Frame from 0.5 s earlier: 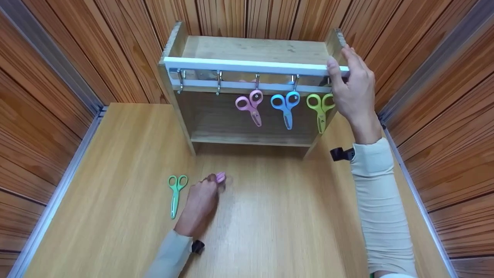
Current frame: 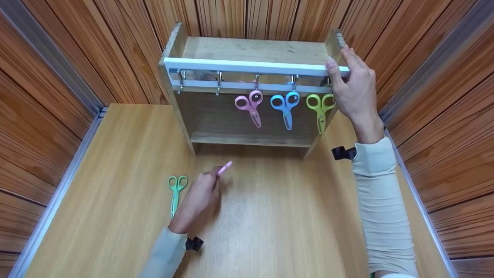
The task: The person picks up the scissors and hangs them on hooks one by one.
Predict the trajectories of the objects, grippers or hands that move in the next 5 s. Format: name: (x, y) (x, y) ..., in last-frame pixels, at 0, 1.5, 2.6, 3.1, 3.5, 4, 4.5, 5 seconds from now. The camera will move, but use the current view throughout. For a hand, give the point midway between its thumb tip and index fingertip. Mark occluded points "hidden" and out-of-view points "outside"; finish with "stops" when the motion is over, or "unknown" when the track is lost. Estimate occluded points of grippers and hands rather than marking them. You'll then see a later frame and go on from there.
pink scissors: (222, 171) (213, 125) (214, 108) stops
left hand: (227, 177) (223, 125) (223, 108) (221, 111) (219, 120) (205, 146) (192, 176) (179, 187)

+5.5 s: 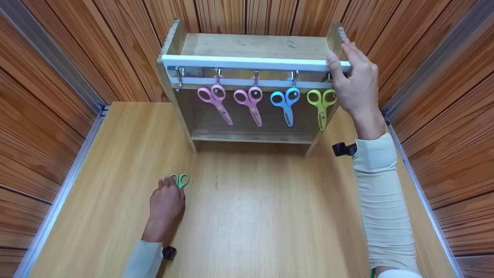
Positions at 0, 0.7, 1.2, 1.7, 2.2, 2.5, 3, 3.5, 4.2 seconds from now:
green scissors: (178, 186) (179, 184) (181, 175) (185, 164) (185, 150) (182, 141) (181, 121) (176, 102) (182, 100)
left hand: (179, 186) (180, 187) (183, 178) (191, 168) (191, 153) (190, 143) (187, 125) (182, 105) (185, 104)

